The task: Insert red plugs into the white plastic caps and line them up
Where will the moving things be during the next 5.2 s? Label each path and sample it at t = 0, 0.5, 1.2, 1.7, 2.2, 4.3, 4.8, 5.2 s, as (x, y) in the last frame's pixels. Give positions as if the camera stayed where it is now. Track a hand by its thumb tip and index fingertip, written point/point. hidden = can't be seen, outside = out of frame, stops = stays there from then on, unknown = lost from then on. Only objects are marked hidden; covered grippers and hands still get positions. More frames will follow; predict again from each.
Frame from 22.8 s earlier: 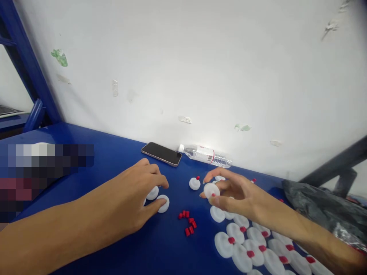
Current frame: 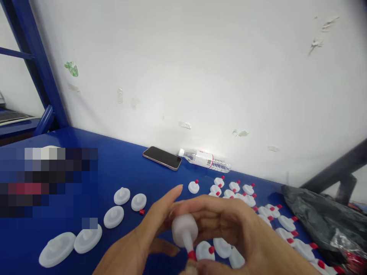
white plastic cap: (185, 230) (182, 248) (178, 273) outside stops
white plastic cap: (114, 217) (114, 217) (114, 217) (114, 217) hidden (181, 250) (192, 237) (185, 256)
small red plug: hidden hidden hidden hidden hidden (188, 271) (189, 257) (189, 251)

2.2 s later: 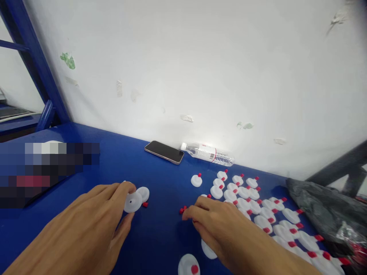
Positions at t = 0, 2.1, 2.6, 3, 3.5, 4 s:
white plastic cap: hidden (185, 242) (195, 229) (189, 246) stops
white plastic cap: (143, 194) (143, 194) (143, 194) (147, 197) (162, 214) (161, 220)
small red plug: hidden (193, 263) (193, 249) (193, 242) stops
right hand: (203, 228)/(181, 221) outside/(178, 205) (189, 223)/(184, 227) (198, 210)/(191, 217) (198, 213)/(196, 221) (195, 209)/(189, 218)

